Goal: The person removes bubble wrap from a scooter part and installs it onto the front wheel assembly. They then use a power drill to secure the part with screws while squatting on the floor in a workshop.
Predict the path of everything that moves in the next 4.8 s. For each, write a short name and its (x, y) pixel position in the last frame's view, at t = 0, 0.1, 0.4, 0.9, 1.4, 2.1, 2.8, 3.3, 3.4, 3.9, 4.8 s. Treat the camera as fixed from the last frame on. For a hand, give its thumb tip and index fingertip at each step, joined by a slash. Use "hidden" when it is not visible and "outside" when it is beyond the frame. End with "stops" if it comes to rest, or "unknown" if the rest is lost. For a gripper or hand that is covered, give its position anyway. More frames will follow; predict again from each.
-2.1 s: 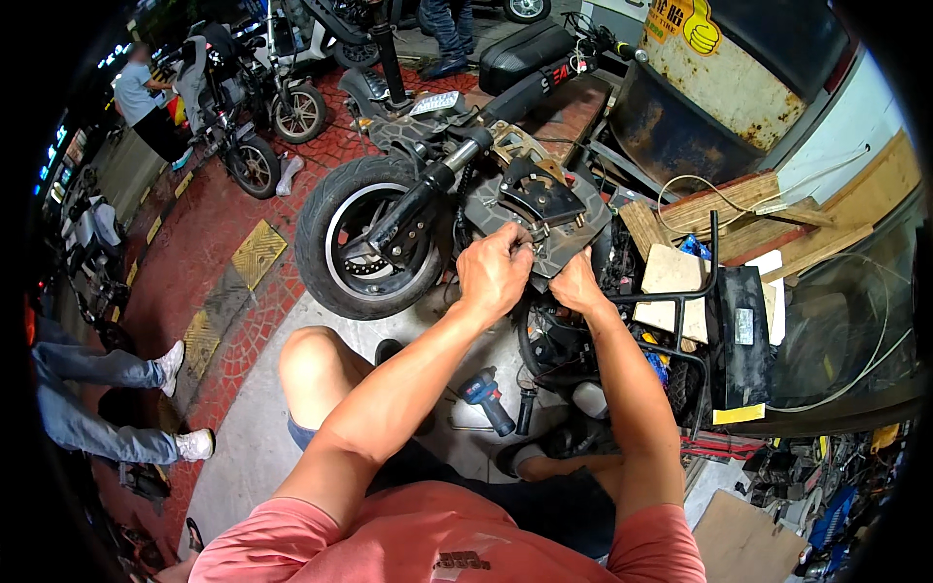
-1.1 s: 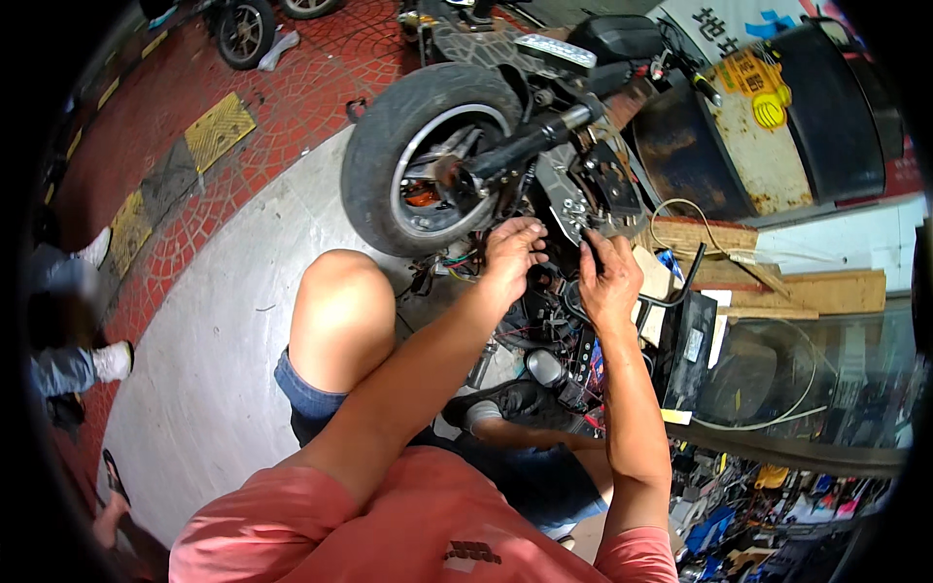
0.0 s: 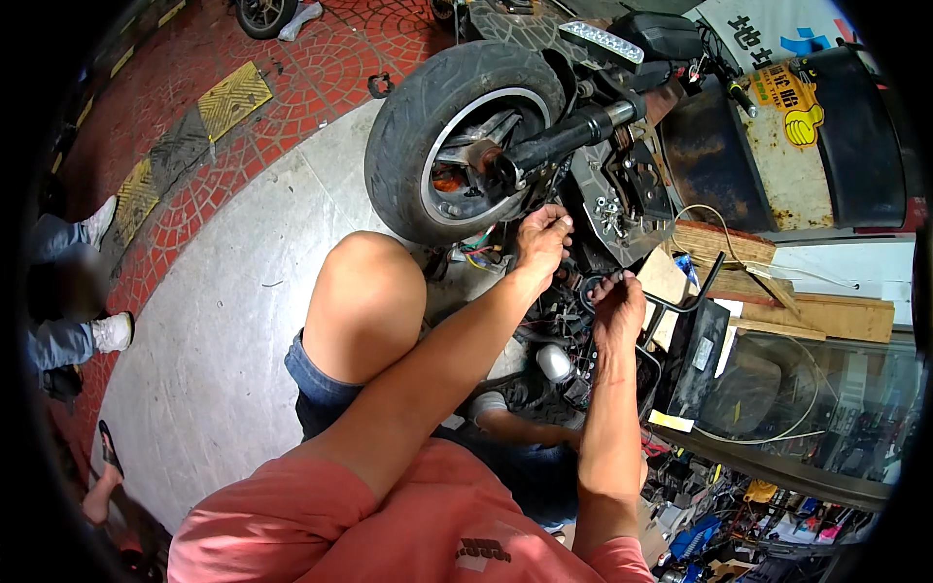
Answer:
left hand: (571, 219)/(569, 216) (572, 219)/(569, 216) (569, 220)/(567, 217) (565, 221)/(563, 223) (558, 218)/(556, 224) (558, 219)/(555, 229) (559, 219)/(557, 228) (559, 219)/(557, 226) (560, 218)/(559, 226) (562, 215)/(559, 225) (567, 214)/(566, 223)
right hand: (633, 273)/(619, 278) (630, 271)/(617, 276) (615, 263)/(613, 262) (603, 264)/(604, 238) (580, 237)/(583, 221) (578, 239)/(581, 225) (582, 226)/(583, 217) (578, 237)/(579, 223) (579, 236)/(581, 225) (576, 240)/(580, 222) (586, 240)/(590, 220)

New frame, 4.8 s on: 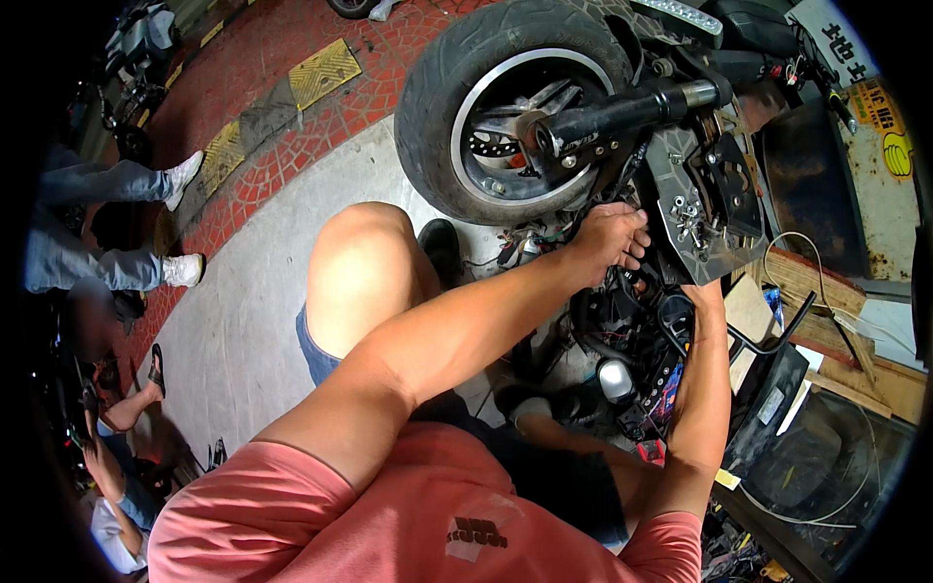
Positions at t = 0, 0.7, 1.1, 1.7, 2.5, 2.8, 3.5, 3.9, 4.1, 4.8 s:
left hand: (646, 215)/(645, 226) (644, 220)/(642, 231) (641, 220)/(641, 228) (638, 218)/(635, 225) (639, 217)/(638, 225) (633, 220)/(634, 220) (628, 218)/(627, 218) (637, 223)/(633, 220) stops
right hand: (668, 250)/(676, 228) (667, 275)/(664, 251) (658, 244)/(661, 230) (655, 236)/(664, 223) (657, 233)/(664, 217) (650, 235)/(659, 216) (636, 243)/(642, 223) (648, 236)/(660, 216) (652, 235)/(661, 217) (641, 241)/(653, 214)

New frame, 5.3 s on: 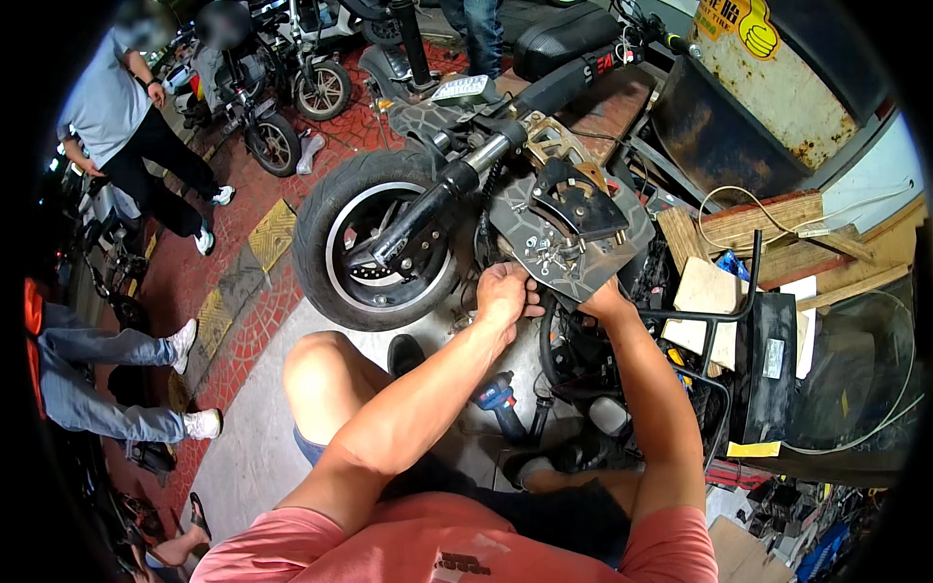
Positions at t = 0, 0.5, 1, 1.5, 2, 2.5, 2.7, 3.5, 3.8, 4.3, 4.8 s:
small metal bolt: hidden hidden hidden hidden hidden hidden (560, 258) (590, 224) (607, 297) (603, 300) (616, 291)
left hand: (524, 266)/(534, 275) (530, 266)/(536, 273) (531, 266)/(535, 272) (532, 270)/(533, 276) (571, 275)/(562, 261) (536, 290)/(533, 289) (511, 286)/(513, 285) (538, 298)/(543, 294) (562, 280)/(562, 280) (557, 296)/(562, 293) (569, 289)/(574, 289)
right hand: (551, 277)/(561, 249) (552, 278)/(558, 250) (550, 278)/(557, 251) (549, 279)/(555, 248) (587, 297)/(579, 281) (622, 303)/(625, 292) (572, 269)/(571, 254) (598, 237)/(600, 226) (615, 296)/(612, 291) (611, 284)/(614, 279) (615, 279)/(609, 257)

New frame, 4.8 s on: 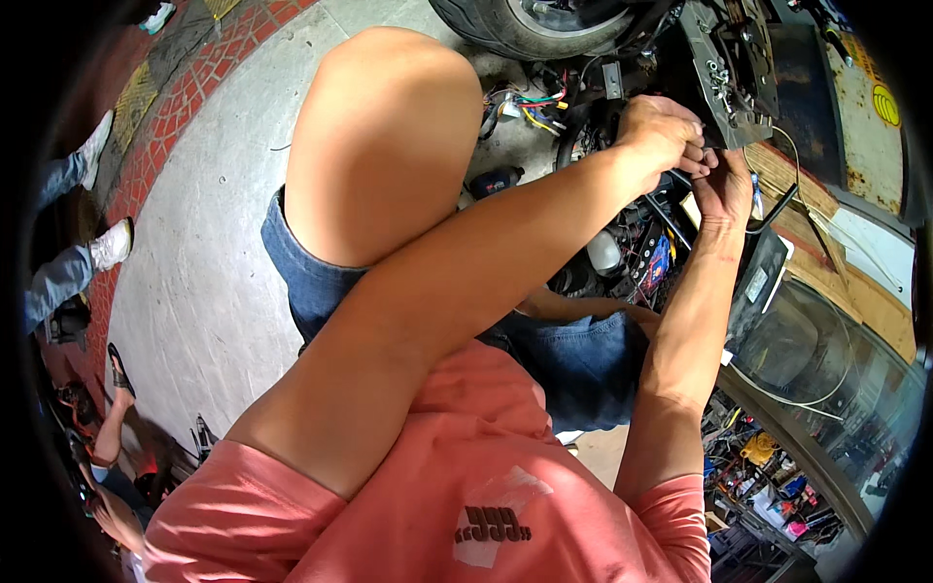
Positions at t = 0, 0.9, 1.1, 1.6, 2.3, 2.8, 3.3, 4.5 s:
left hand: (698, 125)/(698, 128) (706, 130)/(704, 128) (703, 128)/(699, 126) (690, 132)/(679, 135) (685, 130)/(661, 134) (688, 129)/(657, 134) (663, 123)/(651, 136) (681, 126)/(662, 126)
right hand: (721, 143)/(720, 119) (725, 147)/(720, 118) (723, 142)/(713, 119) (710, 143)/(703, 123) (705, 141)/(702, 125) (702, 136)/(700, 129) (679, 131)/(679, 128) (701, 133)/(695, 124)

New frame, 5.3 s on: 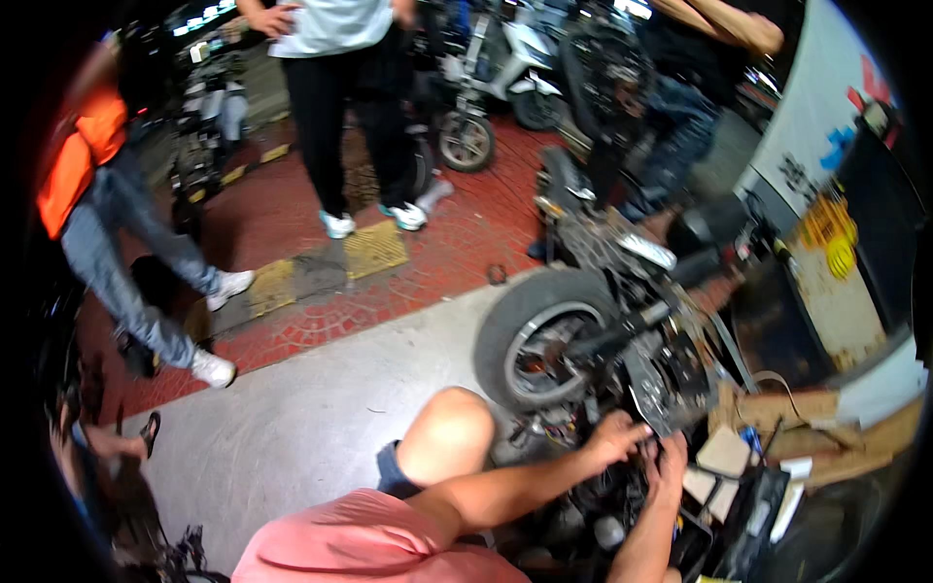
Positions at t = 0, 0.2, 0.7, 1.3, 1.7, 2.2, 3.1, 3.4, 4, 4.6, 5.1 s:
left hand: (650, 428)/(640, 431) (645, 427)/(634, 431) (641, 426)/(634, 428) (641, 423)/(633, 429) (634, 421)/(623, 426) (634, 419)/(636, 422) (620, 425)/(624, 425) (629, 400)/(630, 394) (644, 396)/(645, 393) (654, 395)/(654, 391) (649, 401)/(650, 397)
right hand: (663, 428)/(661, 418) (657, 429)/(656, 422) (657, 425)/(654, 424) (658, 423)/(654, 423) (676, 428)/(682, 422) (657, 425)/(670, 419) (624, 462)/(634, 457) (639, 466)/(642, 458) (643, 470)/(641, 464) (643, 476)/(636, 473) (681, 459)/(681, 456)

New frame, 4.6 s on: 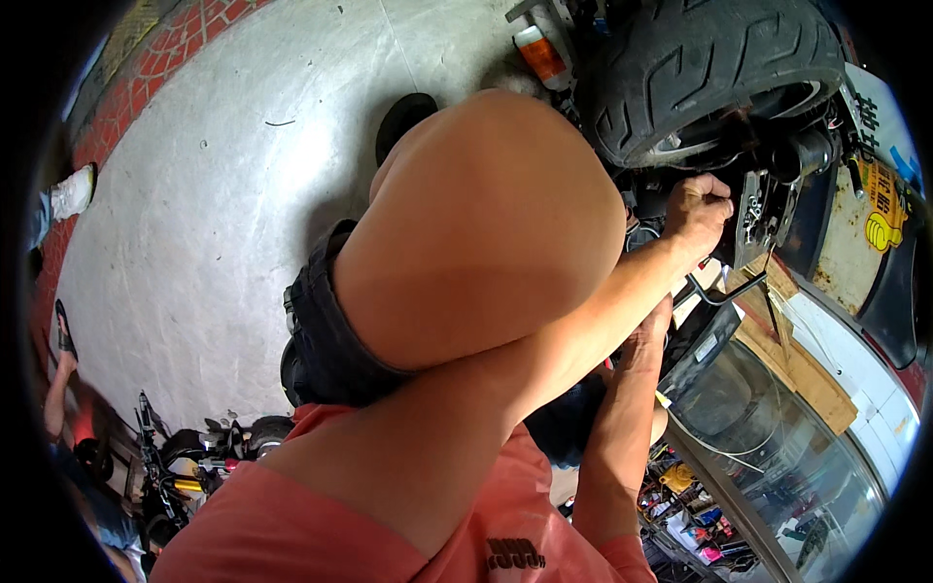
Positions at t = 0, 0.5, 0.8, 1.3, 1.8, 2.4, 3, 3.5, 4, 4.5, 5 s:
small metal bolt: hidden hidden hidden hidden hidden hidden hidden hidden (773, 208) (729, 291) (704, 298)
left hand: (732, 203)/(729, 195) (716, 201)/(717, 196) (713, 195)/(714, 193) (711, 193)/(712, 190) (711, 195)/(712, 192) (712, 198)/(712, 195) (713, 197)/(712, 195) (717, 200)/(713, 198) (710, 194)/(712, 191) (722, 190)/(717, 186) (718, 188)/(714, 186)
right hand: (655, 267)/(642, 255) (713, 283)/(711, 276) (775, 272)/(777, 268) (762, 208)/(759, 209) (763, 201)/(760, 198) (765, 204)/(762, 198) (763, 203)/(761, 197) (751, 195)/(757, 206) (776, 213)/(772, 211) (741, 300)/(738, 294) (714, 308)/(713, 299)

